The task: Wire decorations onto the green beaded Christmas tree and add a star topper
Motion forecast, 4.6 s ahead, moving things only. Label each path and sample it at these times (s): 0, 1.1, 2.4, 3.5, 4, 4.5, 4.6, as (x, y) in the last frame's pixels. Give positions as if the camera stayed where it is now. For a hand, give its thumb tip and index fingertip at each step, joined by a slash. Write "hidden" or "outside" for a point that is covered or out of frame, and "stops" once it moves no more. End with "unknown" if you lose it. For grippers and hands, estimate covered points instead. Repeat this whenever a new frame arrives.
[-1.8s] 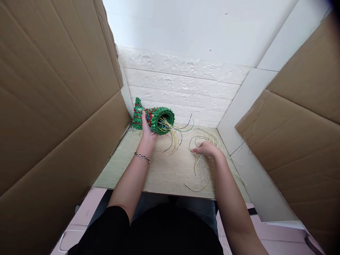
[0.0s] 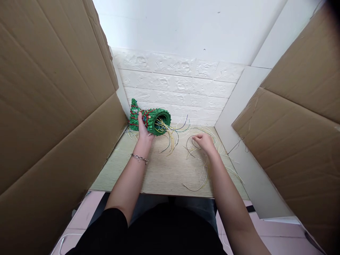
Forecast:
green Christmas tree with red garland and silver star: (154, 120) (154, 120) (159, 125) (169, 136) stops
thin pale yellow wire: (194, 140) (195, 140) (197, 129) (187, 135) (195, 128) stops
left hand: (140, 110)/(152, 111) (140, 110)/(153, 111) (149, 112)/(160, 115) (168, 124)/(175, 128) (166, 121)/(173, 124) stops
right hand: (192, 136)/(192, 140) (195, 139)/(194, 141) (200, 128)/(197, 128) (183, 135)/(180, 134) (201, 126)/(199, 130) stops

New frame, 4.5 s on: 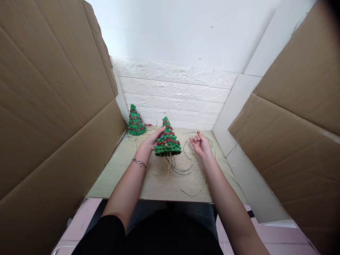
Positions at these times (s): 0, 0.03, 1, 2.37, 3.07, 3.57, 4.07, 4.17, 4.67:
green Christmas tree with red garland and silver star: (167, 140) (167, 140) (164, 135) (162, 132) (171, 142) (170, 142) (162, 128) (160, 127) (157, 126)
thin pale yellow wire: (194, 132) (194, 132) (200, 133) (230, 145) (181, 136) (195, 131) (193, 131) (197, 132) (175, 133)
left hand: (165, 127)/(171, 129) (166, 128)/(171, 130) (160, 122)/(165, 125) (158, 117)/(165, 120) (171, 129)/(176, 132) (172, 130)/(174, 134) (161, 119)/(158, 120) (159, 118)/(154, 117) (156, 118)/(150, 117)
right hand: (198, 131)/(198, 132) (199, 131)/(198, 132) (209, 130)/(210, 130) (231, 134)/(231, 135) (177, 133)/(182, 124) (199, 128)/(204, 124) (198, 130)/(203, 123) (204, 128)/(206, 122) (176, 134)/(173, 132)

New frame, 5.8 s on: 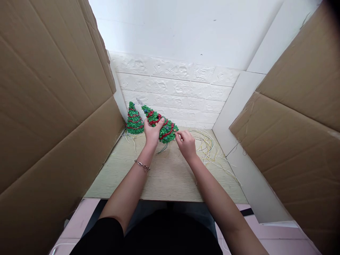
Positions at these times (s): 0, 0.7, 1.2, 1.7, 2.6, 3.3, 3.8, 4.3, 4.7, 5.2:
green Christmas tree with red garland and silver star: (160, 126) (162, 127) (157, 125) (156, 125) (152, 123) (162, 127) (155, 124) (160, 127) stops
thin pale yellow wire: (176, 133) (174, 131) (173, 137) (175, 131) (172, 133) (173, 134) (174, 135) (173, 142) (169, 140) (170, 140)
left hand: (164, 119)/(155, 116) (167, 120)/(158, 117) (156, 116)/(146, 115) (156, 116)/(146, 115) (152, 115)/(142, 113) (165, 119)/(155, 116) (157, 116)/(143, 114) (159, 118)/(155, 117) (156, 116)/(157, 119) (157, 117)/(157, 120)
right hand: (176, 134)/(174, 135) (175, 137)/(171, 128) (171, 137)/(176, 136) (177, 133)/(175, 132) (173, 136)/(174, 128) (173, 137)/(171, 134) (177, 135)/(174, 133) (180, 134)/(178, 138) (170, 137)/(170, 138) (176, 136)/(176, 138)

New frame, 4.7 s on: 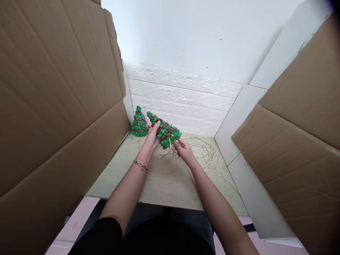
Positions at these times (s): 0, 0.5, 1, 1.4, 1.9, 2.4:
green Christmas tree with red garland and silver star: (165, 132) (165, 132) (165, 131) (168, 133) (170, 136) (174, 131)
left hand: (161, 121)/(161, 123) (162, 122)/(162, 124) (163, 122)/(160, 123) (169, 126)/(165, 124) (170, 128)/(165, 121) (167, 125)/(165, 119)
right hand: (173, 142)/(173, 143) (179, 141)/(179, 143) (169, 148)/(166, 145) (173, 143)/(174, 139) (183, 136)/(178, 138) (193, 135)/(184, 134)

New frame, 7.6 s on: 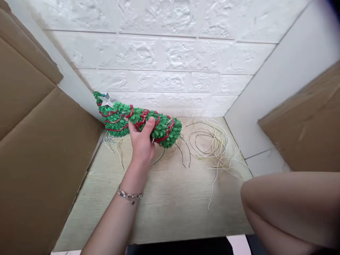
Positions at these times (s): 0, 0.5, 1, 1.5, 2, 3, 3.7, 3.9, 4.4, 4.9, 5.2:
green Christmas tree with red garland and silver star: (151, 125) (157, 102) (152, 113) (141, 129) (143, 130) (143, 131) (141, 132) (141, 131) (159, 140) (169, 152) (172, 154)
thin pale yellow wire: hidden hidden hidden (218, 136) (227, 130) (229, 102) (220, 107) (216, 109) (239, 109) (185, 127) (185, 131)
left hand: (155, 119)/(141, 113) (155, 91)/(145, 93) (151, 103)/(136, 100) (141, 122)/(129, 122) (142, 123)/(130, 122) (141, 123)/(129, 122) (139, 123)/(128, 122) (139, 123)/(128, 122) (151, 132)/(154, 127) (162, 145)/(170, 131) (165, 147)/(172, 128)

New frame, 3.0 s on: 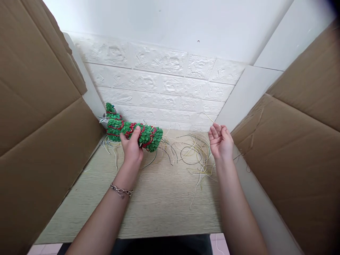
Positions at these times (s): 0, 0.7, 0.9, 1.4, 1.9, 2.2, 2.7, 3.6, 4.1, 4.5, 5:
green Christmas tree with red garland and silver star: (140, 134) (139, 135) (139, 134) (152, 141) (159, 151) (161, 153) (156, 143) (153, 142) (154, 141) (156, 144) (159, 147)
thin pale yellow wire: (207, 118) (201, 121) (198, 122) (211, 122) (173, 133) (173, 136) (168, 138) (163, 142) (163, 142) (166, 143) (171, 130)
left hand: (140, 127)/(130, 126) (138, 127)/(129, 127) (138, 127)/(129, 126) (146, 133)/(149, 131) (153, 143)/(161, 136) (155, 145)/(164, 134) (152, 135)/(155, 133) (152, 134)/(151, 132) (153, 135)/(151, 130) (158, 138)/(154, 131) (154, 141)/(158, 134)
right hand: (224, 126)/(221, 127) (221, 130)/(223, 129) (218, 131)/(222, 129) (188, 118)/(190, 118) (165, 123)/(161, 135) (163, 123)/(159, 134) (166, 137)/(162, 139) (160, 141)/(159, 144) (159, 144)/(163, 143) (162, 149)/(169, 142) (170, 118)/(171, 133)

